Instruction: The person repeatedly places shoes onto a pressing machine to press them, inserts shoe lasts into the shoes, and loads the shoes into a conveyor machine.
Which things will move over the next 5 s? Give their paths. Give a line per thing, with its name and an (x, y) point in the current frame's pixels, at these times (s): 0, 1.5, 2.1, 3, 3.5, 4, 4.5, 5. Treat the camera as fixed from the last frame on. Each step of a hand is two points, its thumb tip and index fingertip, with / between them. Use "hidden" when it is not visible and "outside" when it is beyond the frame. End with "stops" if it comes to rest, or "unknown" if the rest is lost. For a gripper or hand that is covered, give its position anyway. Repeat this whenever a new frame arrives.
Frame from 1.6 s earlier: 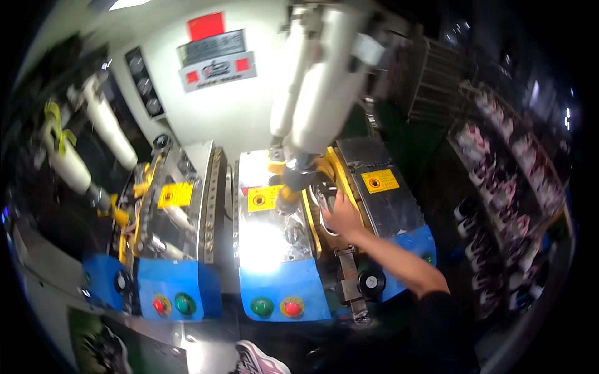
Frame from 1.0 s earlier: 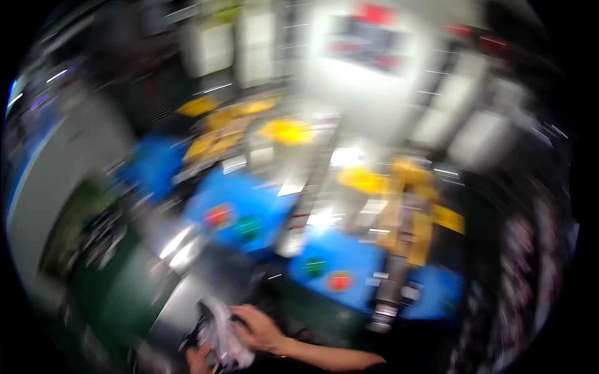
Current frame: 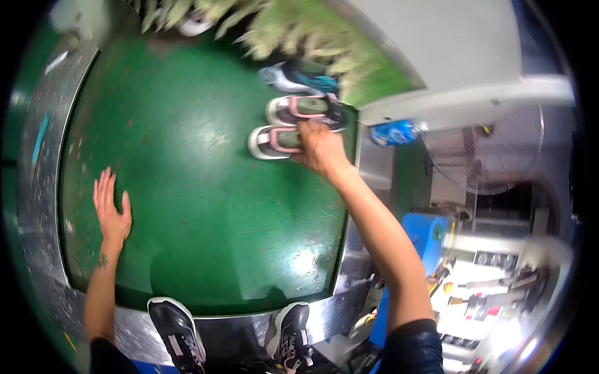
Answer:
black and pink sneaker: (291, 338) (291, 338) (291, 338) (291, 338) (291, 338) (307, 355) hidden hidden
black and pink sneaker: hidden (419, 274) (410, 258) (394, 348) outside hidden hidden hidden
black and pink sneaker: (285, 142) (473, 360) (449, 297) (472, 363) stops
left hand: (119, 205)/(110, 186) (417, 275)/(420, 257) (394, 261)/(389, 247) (368, 365)/(367, 344) outside unknown
right hand: (293, 165)/(298, 136) outside/(388, 367) (428, 292)/(422, 292) (369, 371)/(389, 363) outside outside unknown

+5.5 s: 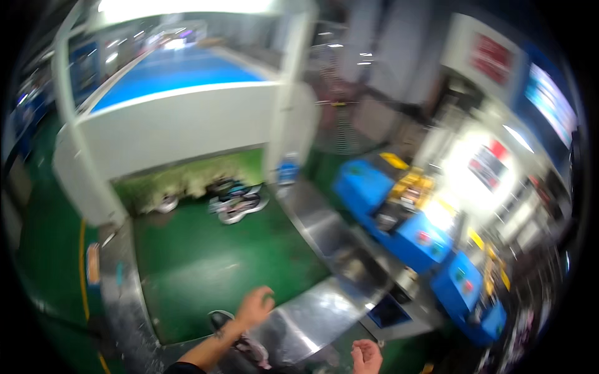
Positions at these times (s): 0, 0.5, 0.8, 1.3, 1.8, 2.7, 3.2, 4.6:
black and pink sneaker: hidden hidden hidden (455, 306) (455, 306) (462, 336) hidden (257, 341)
black and pink sneaker: (167, 203) (164, 185) (153, 204) (195, 265) (350, 369) (442, 361) (446, 309) hidden
left hand: (271, 307)/(269, 299) (156, 298)/(145, 291) (125, 278)/(118, 269) (160, 270)/(171, 250) outside/(398, 353) (471, 335)/(464, 320) outside (271, 361)/(247, 336)
right hand: (356, 350)/(356, 344) (146, 190)/(151, 176) (141, 191)/(151, 190) (248, 321)/(261, 318) outside (475, 355)/(468, 354) (461, 304)/(467, 303) outside

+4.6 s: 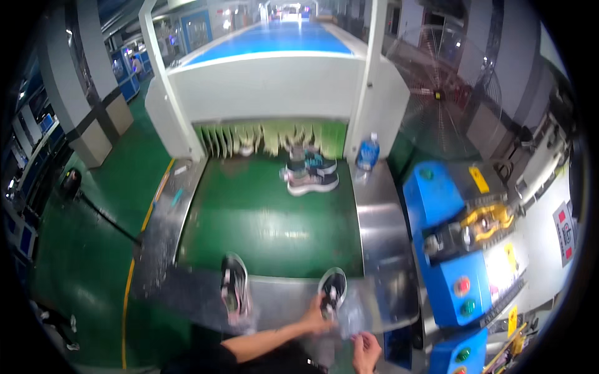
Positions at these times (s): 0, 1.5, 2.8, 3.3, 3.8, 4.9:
black and pink sneaker: (330, 297) (337, 347) (337, 347) (337, 347) (337, 347) hidden
black and pink sneaker: (489, 223) (489, 223) (350, 246) (399, 280) outside outside
black and pink sneaker: (312, 182) (384, 367) (463, 260) (471, 261) (471, 261) hidden
left hand: (335, 315)/(324, 291) (372, 343)/(374, 334) (308, 278)/(303, 271) (343, 293)/(348, 284) outside/(365, 373) outside
right hand: (360, 338)/(363, 333) outside/(390, 368) (465, 254)/(472, 258) (434, 338)/(460, 320) outside outside

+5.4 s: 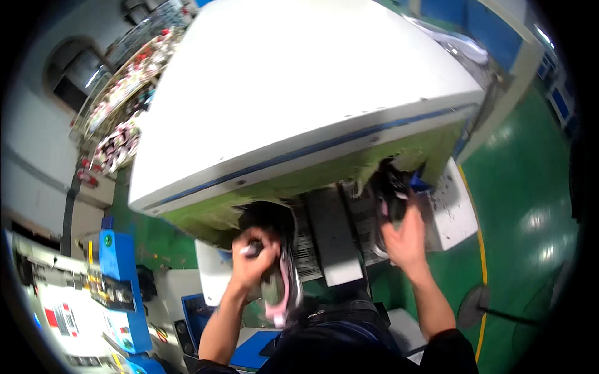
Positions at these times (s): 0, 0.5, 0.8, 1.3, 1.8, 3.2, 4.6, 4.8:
black and pink sneaker: (391, 206) (287, 277) hidden hidden hidden hidden hidden hidden
black and pink sneaker: (276, 266) (237, 270) hidden hidden hidden hidden hidden hidden
black and pink sneaker: hidden hidden hidden hidden hidden (108, 293) (189, 363) outside
black and pink sneaker: outside outside outside outside outside (143, 257) (107, 289) (107, 289)
left hand: (273, 253)/(267, 245) (256, 364)/(246, 359) outside outside outside (117, 287)/(115, 291) (222, 370)/(227, 368) outside
right hand: (389, 221)/(409, 193) outside outside unknown

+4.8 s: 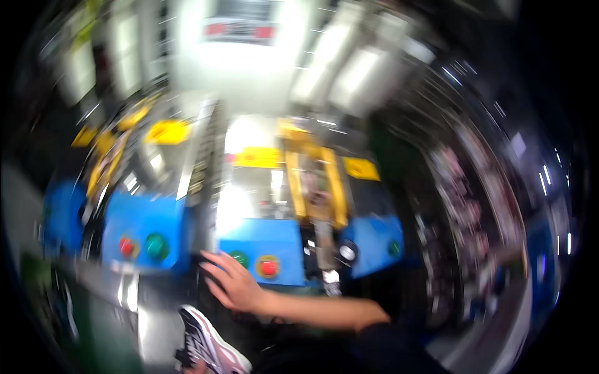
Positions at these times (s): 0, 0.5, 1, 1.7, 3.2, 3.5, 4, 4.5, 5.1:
black and pink sneaker: hidden (193, 99) (193, 99) (193, 99) (79, 229) (136, 269) hidden hidden hidden
black and pink sneaker: (211, 344) (143, 338) (103, 330) (103, 330) hidden hidden hidden hidden hidden
black and teal sneaker: (60, 287) (60, 287) (60, 287) hidden (190, 107) (197, 110) (157, 82) (157, 82) (181, 105)
black round adjustment knob: (117, 172) (117, 172) (117, 172) (117, 172) (117, 172) (117, 172) (125, 176) (132, 195) (161, 226)
left hand: (201, 361)/(194, 353) (189, 330)/(164, 330) (124, 373)/(114, 373) unknown
right hand: (211, 282)/(206, 264) (226, 303)/(222, 298) (70, 277)/(51, 273) unknown

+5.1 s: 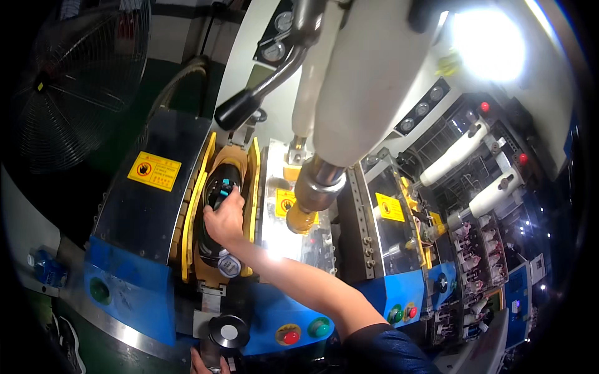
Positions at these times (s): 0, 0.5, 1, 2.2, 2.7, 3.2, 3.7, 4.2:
black and teal sneaker: (220, 213) (205, 226) (205, 226) hidden hidden hidden hidden hidden
black round adjustment knob: (228, 332) (206, 339) (214, 330) hidden hidden hidden hidden hidden
left hand: (224, 360)/(193, 347) (223, 365)/(189, 353) (224, 368)/(187, 363) unknown
right hand: (209, 206)/(237, 188) (187, 366)/(165, 333) outside/(209, 348) outside unknown

